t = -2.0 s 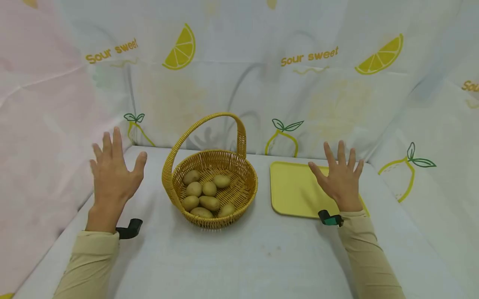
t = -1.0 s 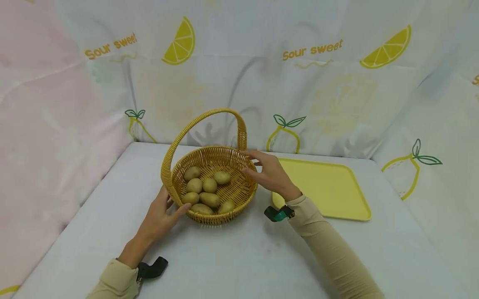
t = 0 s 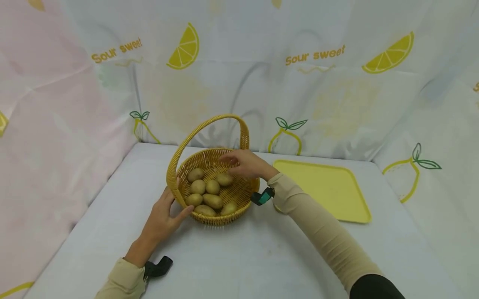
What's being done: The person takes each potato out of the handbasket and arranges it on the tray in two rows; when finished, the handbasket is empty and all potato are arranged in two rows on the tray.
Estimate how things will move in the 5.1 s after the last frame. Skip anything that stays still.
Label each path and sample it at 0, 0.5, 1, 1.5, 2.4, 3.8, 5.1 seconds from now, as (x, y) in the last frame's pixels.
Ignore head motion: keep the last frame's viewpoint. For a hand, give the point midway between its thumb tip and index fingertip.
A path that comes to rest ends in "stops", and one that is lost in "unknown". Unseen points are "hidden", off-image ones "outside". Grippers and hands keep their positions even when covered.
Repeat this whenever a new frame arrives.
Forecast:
small yellow-brown potato: (225, 179) (225, 179) (225, 181) (224, 177) (246, 169) (284, 161) (283, 167)
right hand: (218, 167) (216, 168) (218, 183) (216, 178) (238, 169) (277, 159) (276, 166)

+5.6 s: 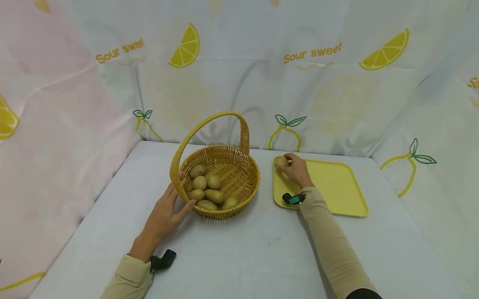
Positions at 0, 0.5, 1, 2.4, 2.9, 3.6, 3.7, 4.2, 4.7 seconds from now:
right hand: (277, 162) (277, 162) (277, 162) (216, 161) (206, 169) (209, 182) (213, 180) (211, 181) (209, 177)

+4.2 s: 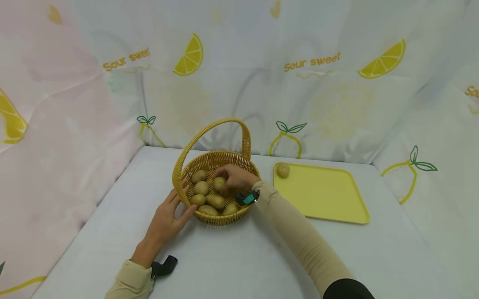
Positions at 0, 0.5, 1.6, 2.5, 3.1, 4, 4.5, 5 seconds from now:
small yellow-brown potato: (219, 184) (219, 180) (218, 173) (223, 170) (234, 174) (267, 159) (278, 155) (291, 157)
right hand: (213, 185) (211, 182) (210, 176) (215, 172) (227, 175) (261, 158) (272, 155) (285, 156)

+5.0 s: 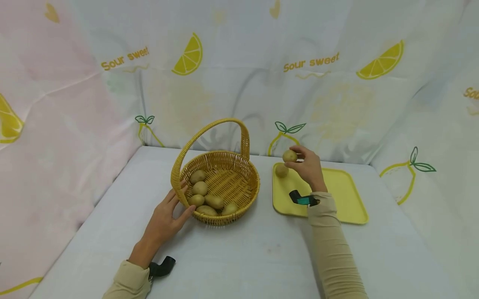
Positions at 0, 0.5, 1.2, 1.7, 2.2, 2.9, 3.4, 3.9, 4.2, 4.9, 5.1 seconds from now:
small yellow-brown potato: (290, 157) (297, 163) (295, 171) stops
right hand: (284, 156) (292, 162) (292, 168) (291, 171) (291, 171) (293, 167) (281, 157) (252, 161) (237, 161) (211, 164) (206, 166)

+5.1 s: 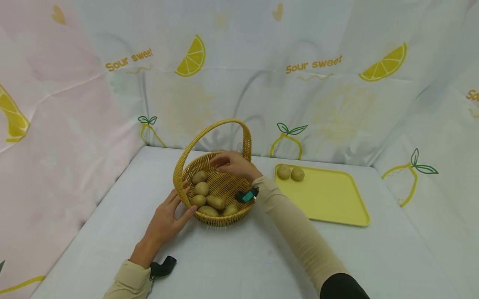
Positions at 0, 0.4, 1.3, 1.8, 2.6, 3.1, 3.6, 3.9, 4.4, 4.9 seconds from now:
small yellow-brown potato: (200, 177) (200, 177) (202, 176) (207, 176) (208, 175) (205, 171) (206, 168) (208, 168) (217, 168) (234, 170)
right hand: (208, 166) (199, 170) (200, 178) (200, 178) (201, 175) (198, 173) (199, 169) (201, 169) (210, 170) (227, 172)

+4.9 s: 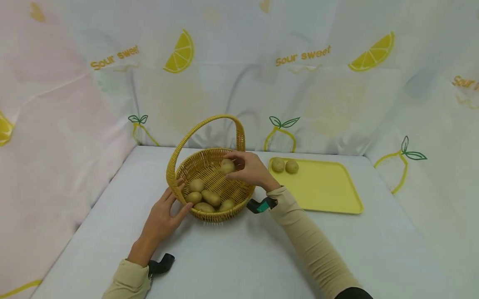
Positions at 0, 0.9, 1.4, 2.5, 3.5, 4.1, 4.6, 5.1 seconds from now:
small yellow-brown potato: (227, 166) (251, 166) (271, 157) (297, 155) (305, 163) (304, 167) stops
right hand: (220, 168) (245, 167) (264, 158) (292, 154) (302, 163) (302, 167) stops

